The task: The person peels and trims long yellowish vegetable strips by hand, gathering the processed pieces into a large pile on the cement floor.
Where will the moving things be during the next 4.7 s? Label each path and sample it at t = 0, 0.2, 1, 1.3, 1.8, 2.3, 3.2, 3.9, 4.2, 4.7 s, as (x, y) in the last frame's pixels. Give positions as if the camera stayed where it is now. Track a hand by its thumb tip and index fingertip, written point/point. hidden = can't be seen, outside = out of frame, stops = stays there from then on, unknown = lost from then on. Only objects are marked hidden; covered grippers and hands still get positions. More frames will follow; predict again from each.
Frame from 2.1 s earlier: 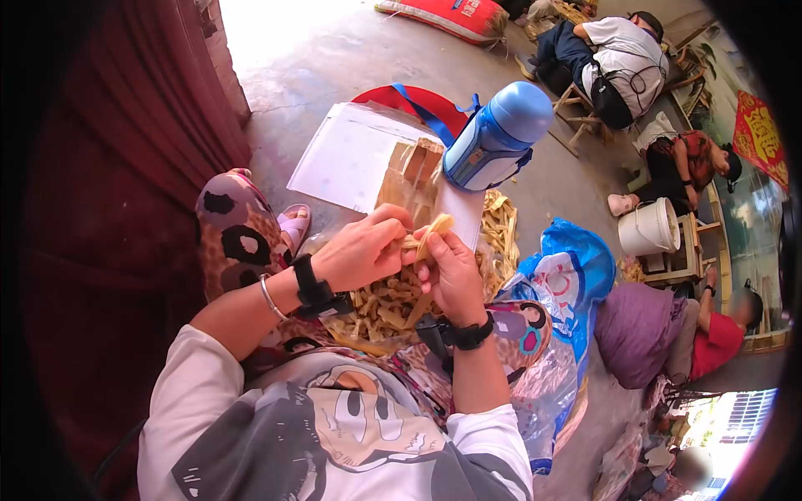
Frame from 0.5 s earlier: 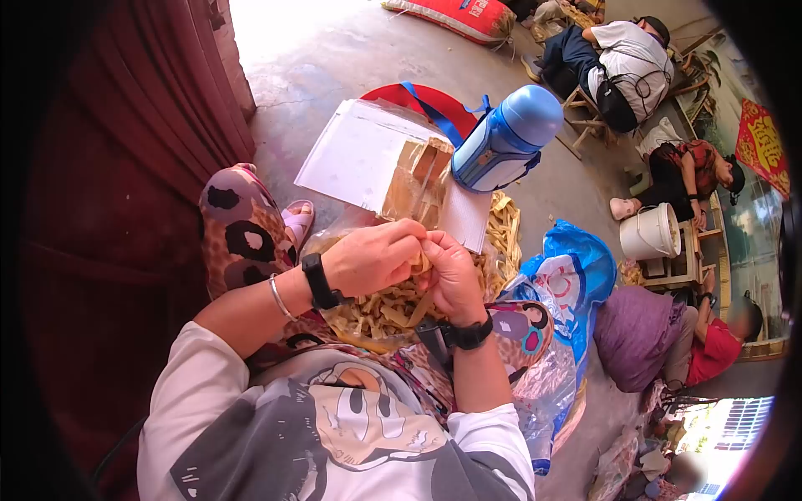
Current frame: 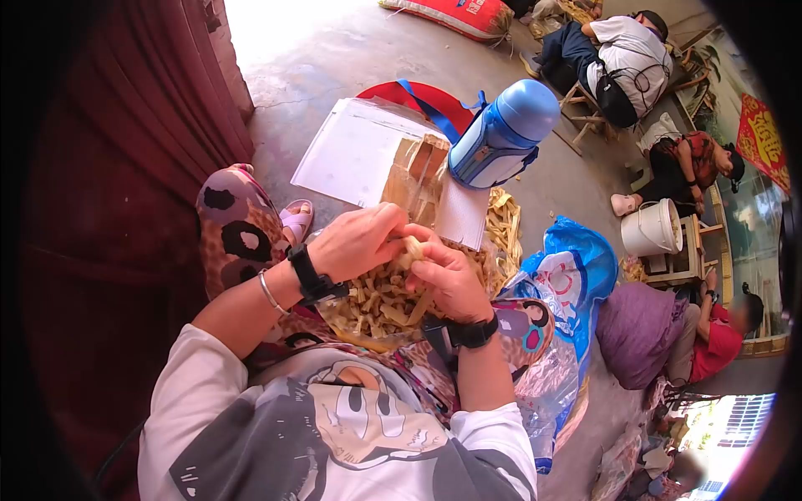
long yellowish strip: (410, 252) (413, 244) (422, 249) (413, 265) (409, 259) (423, 205) (419, 236) (406, 248) (402, 256) (423, 253)
left hand: (395, 245)/(395, 228) (404, 264)/(401, 244) (405, 249)/(397, 250) (409, 248)/(406, 251) (393, 257)/(389, 255) (387, 202)/(396, 193) (397, 231)/(403, 239) (393, 248)/(398, 236) (393, 242)/(391, 236) (402, 252)/(387, 265)
right hand: (416, 261)/(402, 255) (421, 248)/(407, 232) (448, 242)/(445, 242) (439, 255)/(435, 253) (432, 253)/(427, 248) (448, 210)/(449, 206) (413, 249)/(408, 234) (404, 252)/(403, 233) (410, 261)/(395, 248) (441, 235)/(440, 236)

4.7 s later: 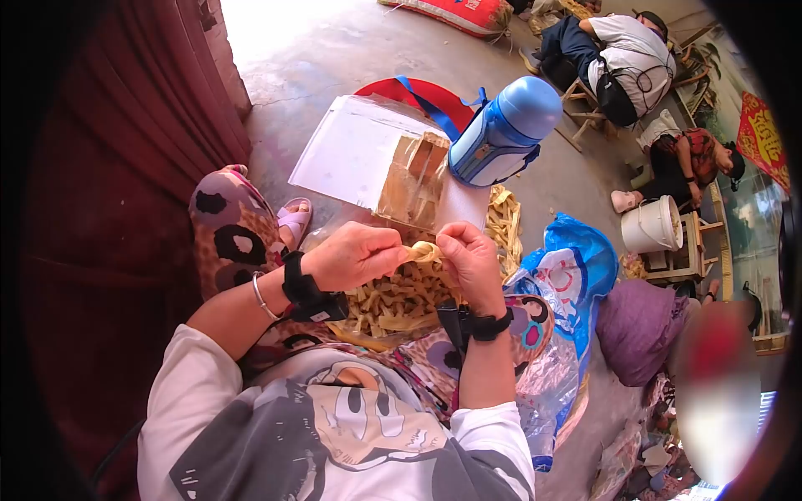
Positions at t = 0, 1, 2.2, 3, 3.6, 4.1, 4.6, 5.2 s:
long yellowish strip: (424, 253) (409, 260) (444, 214) (417, 246) (407, 250) (409, 253) (422, 253) (413, 264)
left hand: (401, 252)/(387, 265) (393, 255)/(388, 251) (368, 216)/(383, 197) (398, 244)/(399, 250) (395, 257)/(400, 245) (395, 245)/(391, 239) (400, 256)/(388, 254) (405, 254)/(400, 263)
right hand: (442, 235)/(440, 235) (426, 247)/(424, 248) (435, 230)/(434, 221) (408, 255)/(403, 237) (407, 253)/(404, 234) (418, 256)/(400, 242) (443, 227)/(443, 232) (423, 237)/(428, 238)

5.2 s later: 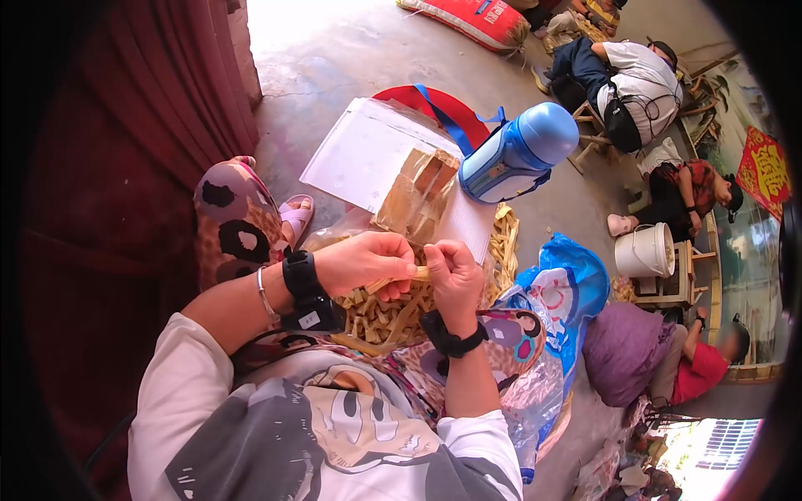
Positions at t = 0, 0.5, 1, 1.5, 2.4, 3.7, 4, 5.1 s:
long yellowish strip: (419, 273) (429, 217) (415, 261) (435, 239) (410, 257) (411, 278) (407, 259) (447, 245)
left hand: (413, 264)/(407, 272) (394, 214)/(403, 205) (393, 244)/(415, 234) (388, 262)/(392, 255) (397, 263)/(401, 251) (403, 274)/(398, 273) (385, 248)/(387, 242) (383, 225)/(391, 218)
right hand: (431, 248)/(434, 249) (441, 232)/(442, 229) (429, 256)/(418, 253) (452, 256)/(445, 223) (408, 264)/(408, 246) (421, 247)/(426, 253) (426, 255)/(427, 255) (475, 260)/(460, 256)

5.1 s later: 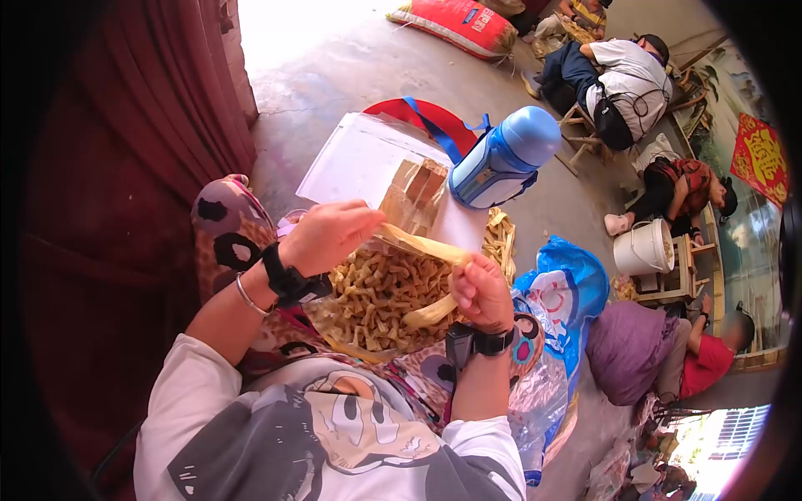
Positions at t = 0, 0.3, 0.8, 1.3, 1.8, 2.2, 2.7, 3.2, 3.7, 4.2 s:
long yellowish strip: (439, 250) (416, 266) (433, 248) (417, 263) (411, 262) (412, 264) (418, 279) (405, 282) (421, 276) (417, 226)
left hand: (376, 233)/(383, 227) (396, 269)/(405, 268) (406, 271)/(408, 256) (402, 271)/(406, 259) (401, 267)/(406, 251) (403, 279)/(404, 261) (401, 283)/(386, 288) (405, 277)/(397, 281) (377, 251)/(382, 242) (384, 220)/(396, 212)
right hand: (467, 264)/(452, 260) (415, 273)/(413, 253) (429, 251)/(414, 249) (411, 270)/(418, 249) (414, 271)/(408, 260) (416, 270)/(400, 254) (437, 251)/(439, 255) (413, 260)/(415, 262) (462, 261)/(433, 262) (432, 243)/(435, 228)

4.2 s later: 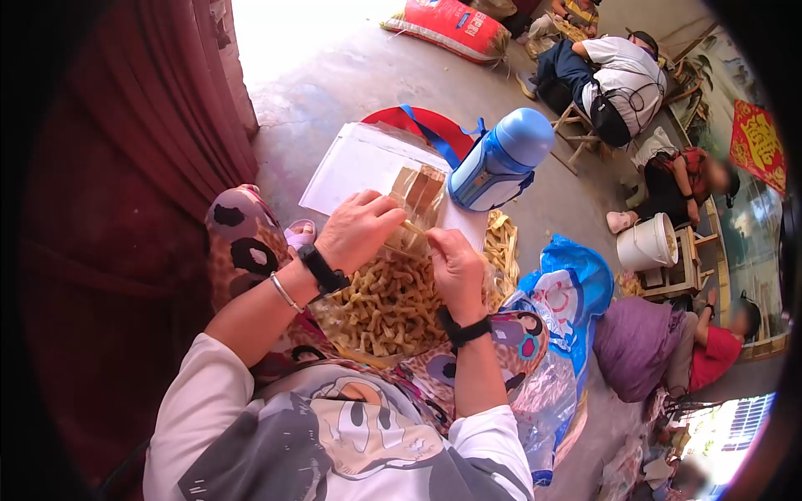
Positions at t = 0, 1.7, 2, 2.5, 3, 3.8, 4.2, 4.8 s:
long yellowish strip: (417, 230) (435, 257) (435, 259) (422, 260) (408, 265) (391, 233) (408, 268) (418, 269)
left hand: (384, 226)/(396, 218) (410, 264)/(415, 250) (406, 274)/(411, 261) (401, 269)/(406, 260) (395, 272)/(399, 259) (366, 230)/(366, 247) (389, 265)/(380, 267) (404, 267)/(401, 270)
right hand: (432, 246)/(435, 231) (431, 263)/(420, 252) (433, 259)/(424, 255) (413, 265)/(418, 256) (410, 274)/(412, 259) (495, 247)/(478, 253) (428, 263)/(416, 280) (428, 263)/(417, 272)

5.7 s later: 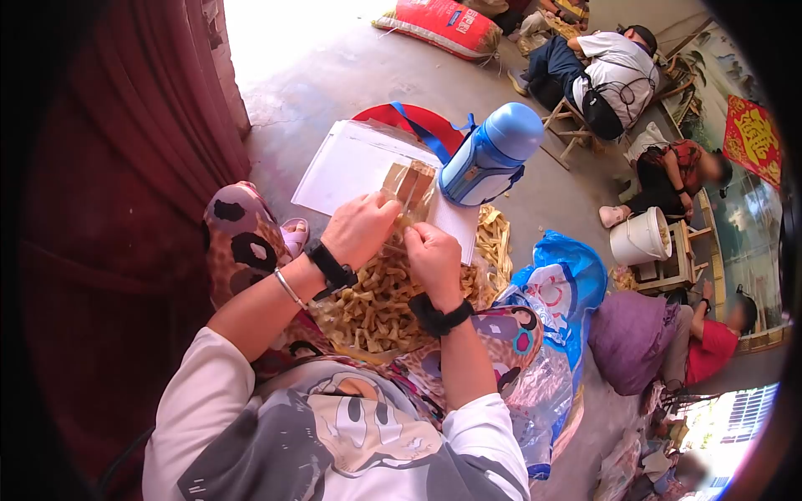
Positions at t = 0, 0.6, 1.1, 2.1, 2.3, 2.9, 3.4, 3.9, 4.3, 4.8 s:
long yellowish strip: (403, 223) (398, 269) hidden hidden hidden hidden hidden hidden hidden hidden
long yellowish strip: hidden hidden hidden (483, 300) (505, 290) (578, 327) (580, 218) (418, 297) (409, 271) (422, 249)
left hand: (390, 221)/(391, 215) (381, 266)/(394, 266) (406, 316)/(413, 308) (378, 338)/(379, 333) (382, 335)/(384, 329) (480, 332)/(507, 284) (394, 266)/(394, 254) (395, 296)/(404, 279) (380, 247)/(398, 232) (389, 270)/(382, 266)
right hand: (411, 228)/(411, 235) (529, 237)/(535, 224) (568, 262)/(561, 259) (478, 307)/(476, 298) (519, 289)/(516, 285) (621, 400)/(614, 375) (631, 298)/(644, 280) (434, 316)/(427, 307) (416, 307)/(407, 299) (462, 253)/(448, 245)

